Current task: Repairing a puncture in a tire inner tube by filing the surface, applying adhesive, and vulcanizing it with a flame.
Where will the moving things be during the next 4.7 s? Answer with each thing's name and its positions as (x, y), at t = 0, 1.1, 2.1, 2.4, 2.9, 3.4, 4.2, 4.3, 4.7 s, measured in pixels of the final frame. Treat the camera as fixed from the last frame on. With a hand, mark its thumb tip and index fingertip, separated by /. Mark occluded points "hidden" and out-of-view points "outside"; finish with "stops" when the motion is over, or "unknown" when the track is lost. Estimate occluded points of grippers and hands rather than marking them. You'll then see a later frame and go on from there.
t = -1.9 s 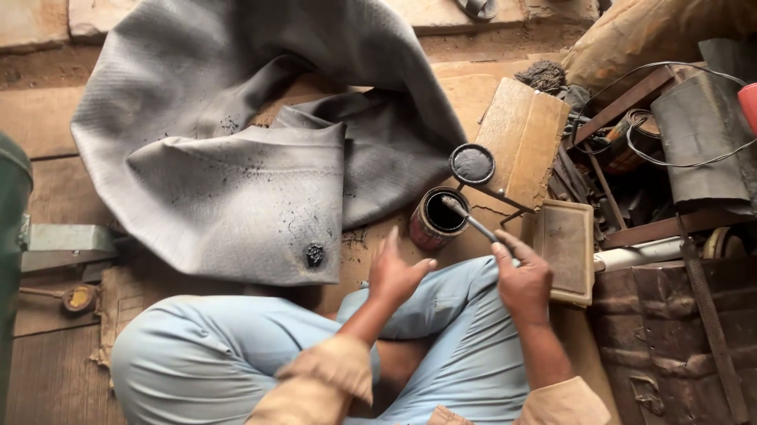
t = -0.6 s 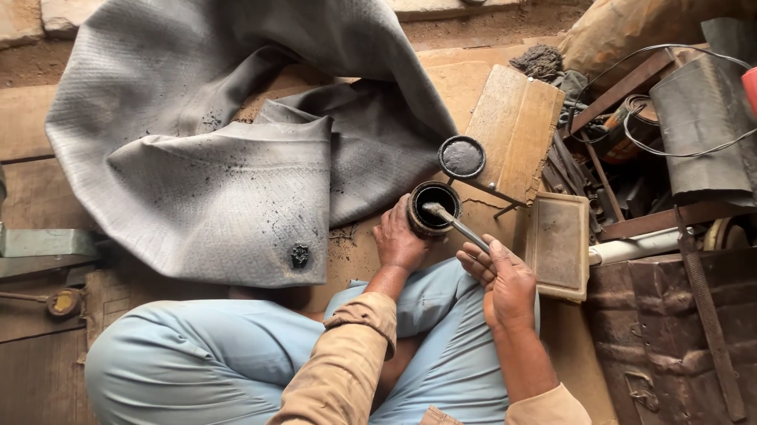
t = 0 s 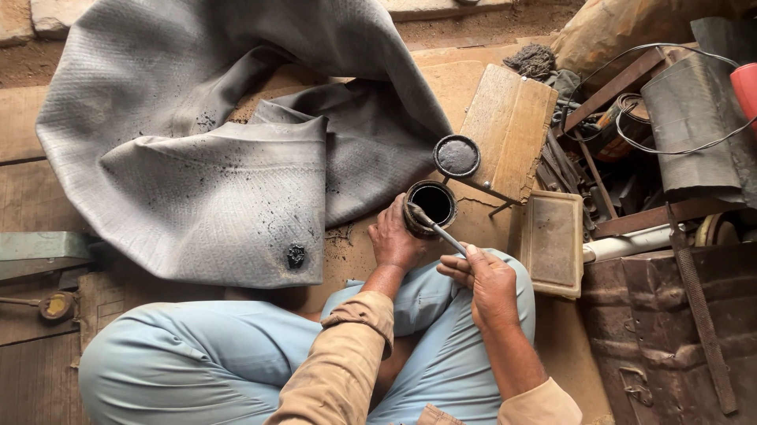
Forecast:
metal adhesive applicator: (446, 236) (457, 233) (463, 226) (475, 226) (470, 216) (482, 211) (637, 178) (628, 176) hidden
round tin lid: (457, 156) (457, 156) (457, 156) (457, 156) (457, 156) (457, 156) (457, 156) (466, 153) (454, 137)
left hand: (439, 238)/(402, 193) (443, 238)/(402, 192) (442, 238)/(402, 192) (441, 237)/(401, 192) (438, 239)/(397, 196) (429, 239)/(396, 194) (474, 154)/(443, 122) (495, 157)/(461, 112) (489, 142)/(459, 107)
right hand: (475, 248)/(459, 248) (477, 243)/(475, 234) (483, 236)/(482, 228) (489, 238)/(489, 229) (482, 234)/(483, 217) (499, 236)/(500, 218) (621, 178)/(641, 183) (610, 174)/(646, 180) (583, 209)/(615, 196)

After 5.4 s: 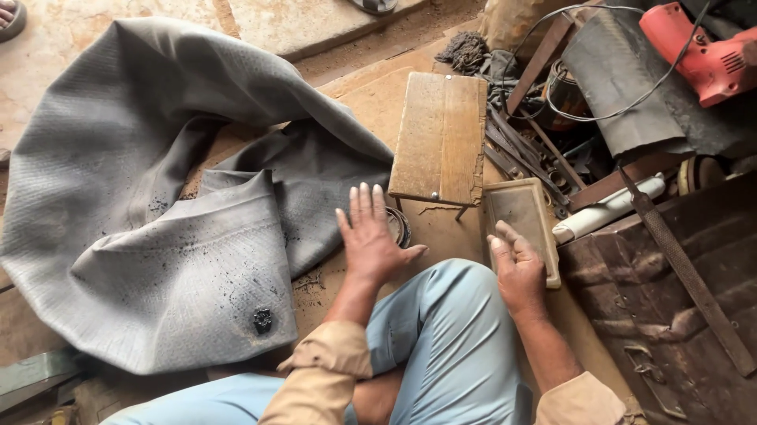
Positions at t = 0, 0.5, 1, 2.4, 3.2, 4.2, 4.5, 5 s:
beige plastic box lid: (518, 221) (518, 221) (514, 227) (493, 214) (521, 244) stops
small yellow matchbox: hidden hidden hidden hidden hidden (271, 377) (284, 366) (291, 368)
left hand: (419, 250)/(373, 190) (421, 254)/(380, 195) (433, 216)/(371, 171) (497, 296)/(521, 255) (374, 356)/(374, 331) (271, 345)/(283, 346) (259, 358)/(297, 340) (274, 349)/(306, 332)
right hand: (496, 239)/(500, 224) (476, 234)/(476, 218) (554, 261)/(558, 251) (494, 241)/(494, 228) (401, 346)/(393, 334) (275, 423)/(261, 414) (288, 387)/(282, 375) (294, 376)/(285, 364)

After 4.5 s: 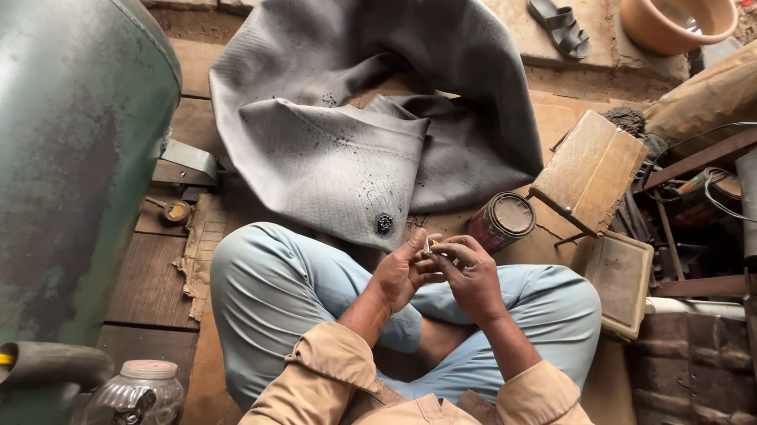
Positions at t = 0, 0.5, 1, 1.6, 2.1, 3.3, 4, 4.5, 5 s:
small yellow matchbox: (431, 246) (430, 252) (434, 255) (431, 255) (430, 262) (432, 250) (422, 256) (420, 252) (419, 248)
matchstick: hidden hidden hidden hidden hidden (454, 252) (441, 261) (441, 250) (433, 244)
left hand: (415, 230)/(438, 238) (422, 233)/(441, 238) (426, 235)/(450, 245) (426, 233)/(452, 257) (431, 234)/(453, 258) (430, 237)/(438, 247) (425, 264)/(422, 247) (421, 255)/(416, 242) (415, 253)/(407, 233)
right hand: (433, 258)/(432, 248) (441, 253)/(439, 242) (434, 257)/(440, 253) (437, 259)/(440, 253) (437, 261)/(442, 255) (469, 239)/(469, 237) (453, 255)/(445, 250) (450, 249)/(454, 227) (439, 246)/(442, 240)

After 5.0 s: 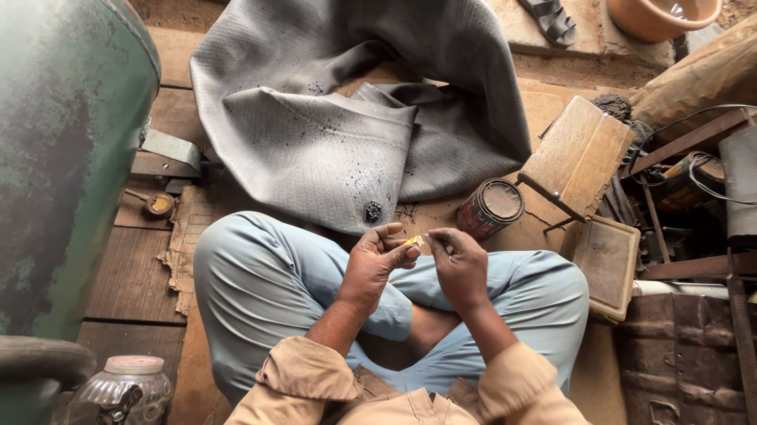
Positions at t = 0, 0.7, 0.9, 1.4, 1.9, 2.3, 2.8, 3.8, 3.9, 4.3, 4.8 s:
grey rubber inner tube: (350, 106) (350, 106) (357, 106) (355, 106) (353, 121) (351, 131) (350, 113) (347, 108) (346, 106) (356, 114) (353, 112)
beige plastic box lid: (607, 266) (607, 266) (607, 266) (607, 266) (607, 266) (607, 266) (607, 266) (607, 266) (608, 249) (624, 249) (619, 260)
small yellow matchbox: (413, 243) hidden hidden hidden hidden hidden hidden (633, 284) (624, 274) hidden hidden
matchstick: (427, 238) (405, 209) (393, 203) (446, 191) hidden hidden hidden hidden hidden hidden hidden
left hand: (409, 248)/(401, 228) (410, 243)/(387, 234) (409, 245)/(393, 226) (413, 250)/(377, 227) (410, 258)/(387, 230) (410, 242)/(395, 233) (407, 243)/(388, 227) (381, 247)/(376, 228) (382, 245)/(378, 226) (387, 249)/(382, 223) (383, 246)/(380, 219)
right hand: (433, 241)/(436, 235) (414, 208)/(412, 208) (404, 202)/(403, 202) (460, 193)/(459, 197) (465, 308)/(459, 298) (469, 184)/(455, 182) (426, 243)/(421, 233) (648, 282)/(642, 282) (633, 271)/(630, 271) (631, 241)/(635, 244) (601, 226)/(618, 219)

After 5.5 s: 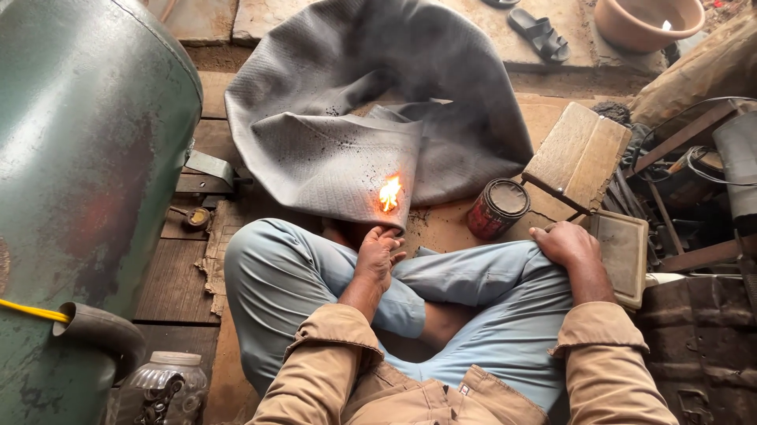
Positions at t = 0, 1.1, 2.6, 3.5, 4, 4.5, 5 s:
left hand: (398, 243)/(395, 225) (354, 202)/(374, 195) stops

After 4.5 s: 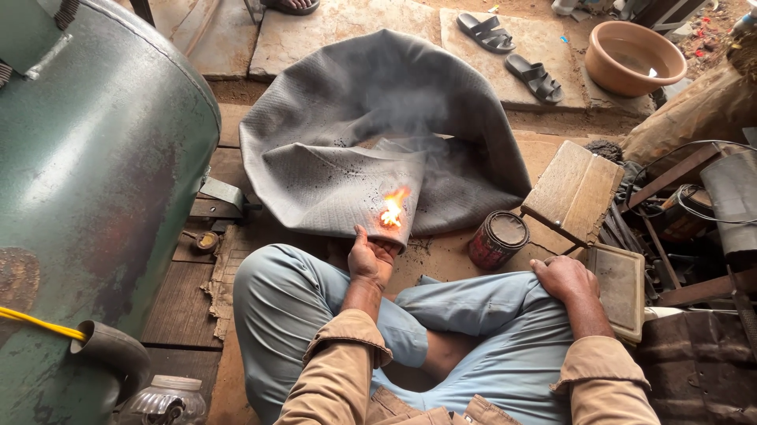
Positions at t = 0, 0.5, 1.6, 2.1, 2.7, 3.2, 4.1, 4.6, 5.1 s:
left hand: (354, 225)/(381, 217) (354, 225)/(380, 216) (353, 225)/(379, 217) (351, 226)/(379, 217) (384, 237)/(385, 223) (384, 241)/(381, 233) (388, 236)/(390, 230) stops

